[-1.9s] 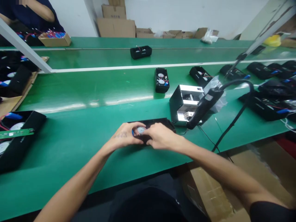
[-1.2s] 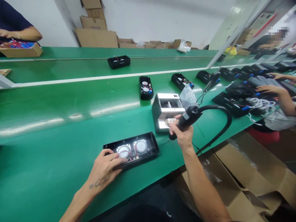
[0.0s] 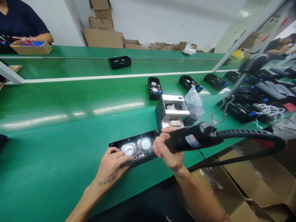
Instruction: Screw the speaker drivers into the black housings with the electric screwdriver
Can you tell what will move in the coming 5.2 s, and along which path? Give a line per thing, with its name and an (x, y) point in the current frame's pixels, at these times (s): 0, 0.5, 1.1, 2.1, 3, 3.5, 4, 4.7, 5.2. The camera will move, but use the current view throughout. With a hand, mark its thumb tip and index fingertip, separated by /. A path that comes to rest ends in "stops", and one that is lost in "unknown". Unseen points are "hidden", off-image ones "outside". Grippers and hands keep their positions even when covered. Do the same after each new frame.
black electric screwdriver: (187, 139) (196, 124) (205, 110) (138, 147) (192, 135) (185, 128) (178, 121) stops
black speaker housing: (135, 150) (135, 150) (137, 147) (133, 147) (118, 104) (121, 94) stops
black speaker housing: outside outside outside outside outside outside (69, 162) (140, 149) (140, 149)
left hand: (128, 161)/(132, 158) (129, 161)/(133, 159) (129, 158)/(132, 154) (132, 158)/(130, 162) (121, 113)/(120, 104) outside (97, 155)/(97, 140) (129, 161)/(131, 152) (128, 159)/(129, 147)

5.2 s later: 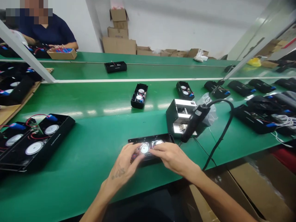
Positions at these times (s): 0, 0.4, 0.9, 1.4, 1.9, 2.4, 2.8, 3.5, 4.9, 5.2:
black electric screwdriver: (195, 123) (195, 123) (195, 123) (195, 123) (195, 123) (195, 123) (195, 121) (222, 113) hidden (235, 118)
black speaker housing: (151, 149) (152, 149) (152, 143) (148, 140) (148, 141) (149, 142) (152, 148) (151, 148) (152, 149) (153, 146)
left hand: (142, 155)/(143, 144) (142, 161)/(149, 150) (146, 155)/(147, 145) (145, 148)/(144, 138) (145, 148)/(145, 135) (145, 148)/(145, 139) (144, 158)/(147, 158) (141, 158)/(146, 157) (145, 157)/(149, 158) (146, 156)/(149, 156)
right hand: (159, 153)/(148, 153) (159, 160)/(147, 161) (150, 155)/(143, 149) (147, 147)/(144, 141) (146, 148)/(145, 142) (147, 149)/(145, 144) (189, 123)/(193, 119) (197, 113)/(204, 111) unknown

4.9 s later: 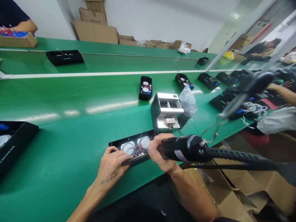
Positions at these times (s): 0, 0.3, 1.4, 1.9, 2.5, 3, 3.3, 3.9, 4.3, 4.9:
black electric screwdriver: hidden (211, 110) (149, 144) (151, 141) (173, 119) stops
black speaker housing: (135, 149) (135, 148) (125, 148) (124, 147) (86, 88) (95, 89) stops
black speaker housing: (14, 145) (14, 145) (14, 145) (14, 145) (14, 145) outside (89, 159) (121, 154) (127, 151) (126, 147)
left hand: (129, 158)/(132, 159) (129, 157)/(132, 156) (129, 157)/(128, 162) (128, 156)/(128, 159) (106, 109)/(100, 96) (39, 165)/(30, 155) (115, 161)/(123, 149) (105, 171)/(102, 159) (119, 169)/(117, 160) (120, 161)/(120, 151)

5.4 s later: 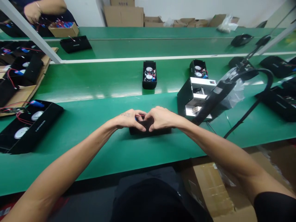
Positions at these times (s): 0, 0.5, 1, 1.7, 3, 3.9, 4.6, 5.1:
black electric screwdriver: (213, 101) (213, 101) (213, 101) (223, 108) (206, 107) outside (276, 96) (223, 103)
black speaker housing: (150, 125) (150, 125) (152, 125) (154, 131) (156, 130) stops
left hand: (146, 131)/(148, 118) (146, 131)/(146, 122) (146, 132)/(145, 123) (143, 139)/(144, 142) (150, 139)/(150, 140) (148, 137)/(148, 139) (149, 138)/(149, 140) (150, 139)/(150, 140)
right hand: (150, 131)/(145, 124) (150, 131)/(146, 127) (149, 133)/(148, 128) (202, 110)/(209, 105) (175, 118)/(182, 105) outside (218, 103)/(230, 93) (182, 113)/(191, 101)

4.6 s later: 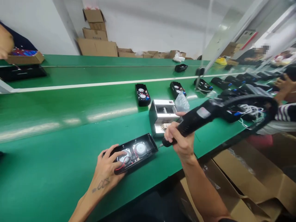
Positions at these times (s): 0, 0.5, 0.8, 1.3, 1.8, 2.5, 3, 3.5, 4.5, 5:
black electric screwdriver: (192, 122) (167, 129) (160, 135) (150, 141) (213, 114) (159, 143) (157, 142) (217, 113) (156, 141) (142, 152)
left hand: (122, 167)/(123, 169) (124, 168)/(124, 169) (123, 168)/(124, 169) (123, 168)/(124, 169) (124, 167)/(124, 170) (128, 167)/(128, 166) (127, 168)/(128, 167) (124, 167)/(124, 169) (127, 168)/(128, 168) (127, 165)/(130, 164)
right hand: (167, 127)/(174, 116) (142, 139)/(149, 126) (137, 146)/(142, 136) (131, 151)/(135, 144) (179, 114)/(191, 106) (127, 156)/(135, 139) (131, 152)/(139, 133) (188, 103)/(198, 98) (126, 153)/(133, 139) (114, 164)/(121, 152)

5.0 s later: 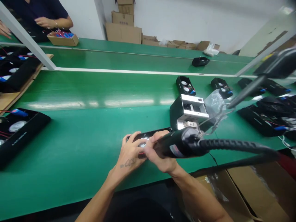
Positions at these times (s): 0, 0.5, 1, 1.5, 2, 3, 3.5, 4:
black electric screwdriver: (176, 144) (195, 140) (209, 137) (204, 137) (234, 141) hidden hidden hidden
black speaker housing: (148, 143) (146, 141) (137, 146) (137, 147) stops
left hand: (146, 152)/(149, 152) (141, 153)/(145, 150) (144, 160)/(142, 150) (144, 154)/(145, 153) (146, 154)/(145, 156) (145, 155)/(143, 158) stops

